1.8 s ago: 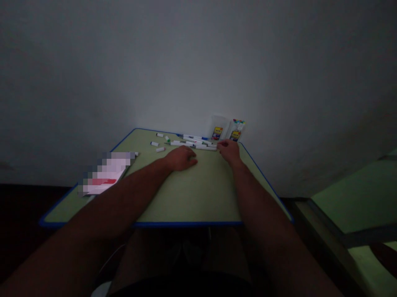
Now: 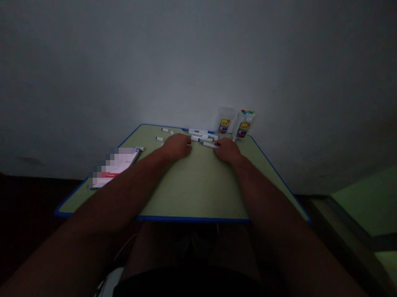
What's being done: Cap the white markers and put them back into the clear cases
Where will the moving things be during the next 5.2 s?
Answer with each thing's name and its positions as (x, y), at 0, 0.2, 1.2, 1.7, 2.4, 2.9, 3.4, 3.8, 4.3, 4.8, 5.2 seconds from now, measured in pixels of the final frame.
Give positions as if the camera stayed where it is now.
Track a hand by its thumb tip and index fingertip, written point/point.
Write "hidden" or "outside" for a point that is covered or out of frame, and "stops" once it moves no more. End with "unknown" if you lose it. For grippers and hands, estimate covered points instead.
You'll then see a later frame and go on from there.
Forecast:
left hand: (191, 147)/(189, 146) (179, 144)/(179, 141) (180, 145)/(182, 144) (192, 140)/(193, 139) (191, 138)/(192, 137) (193, 138)/(193, 138) (193, 138)/(193, 139) (196, 143)/(194, 140) (196, 140)/(196, 139) (191, 137)/(191, 139) (190, 136)/(189, 137)

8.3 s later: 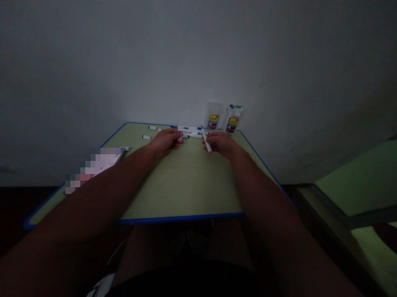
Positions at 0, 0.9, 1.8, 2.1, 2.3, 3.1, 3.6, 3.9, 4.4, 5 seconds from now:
white marker cap with pink end: (180, 139) (181, 141) (181, 141) (181, 140) (181, 141) (183, 135) (186, 138) (188, 141) (188, 140) (185, 136)
left hand: (182, 136)/(182, 135) (184, 137)/(183, 137) (183, 137)/(184, 135) (184, 137)/(184, 135) (184, 137)/(184, 134) (186, 141)/(185, 135) (188, 144)/(188, 138) (189, 147)/(190, 141) (188, 146)/(190, 140) (187, 141)/(184, 136)

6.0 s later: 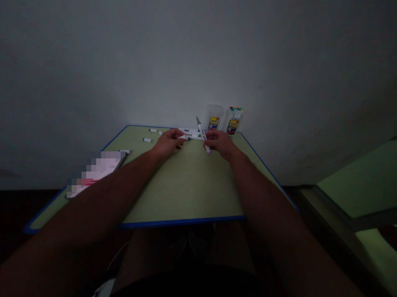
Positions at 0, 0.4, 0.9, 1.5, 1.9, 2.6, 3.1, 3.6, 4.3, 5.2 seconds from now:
white marker cap with pink end: (182, 137) (181, 136) (179, 137) (177, 136) (177, 137) (169, 133) (171, 133) (174, 134) (177, 137) (182, 138)
left hand: (186, 140)/(184, 137) (185, 140)/(183, 137) (183, 140)/(183, 136) (182, 138)/(181, 135) (181, 138)/(180, 136) (173, 135)/(173, 131) (170, 133)/(169, 130) (174, 135)/(174, 132) (180, 138)/(179, 134) (184, 141)/(183, 137)
right hand: (202, 143)/(205, 137) (203, 142)/(206, 137) (204, 141)/(205, 137) (207, 139)/(209, 136) (208, 138)/(209, 135) (212, 135)/(213, 134) (213, 134)/(212, 133) (207, 141)/(207, 139) (206, 143)/(207, 140) (205, 144)/(206, 140)

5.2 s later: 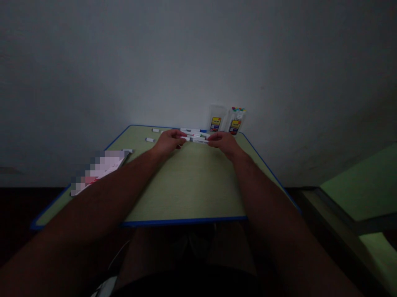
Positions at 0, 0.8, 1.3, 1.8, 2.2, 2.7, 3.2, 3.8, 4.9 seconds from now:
right hand: (207, 144)/(208, 140) (207, 145)/(208, 141) (206, 145)/(207, 141) (206, 139)/(207, 141) (209, 141)/(209, 137) (207, 136)/(210, 136) (208, 141)/(210, 136) (209, 135)/(210, 136) (211, 137)/(212, 135)

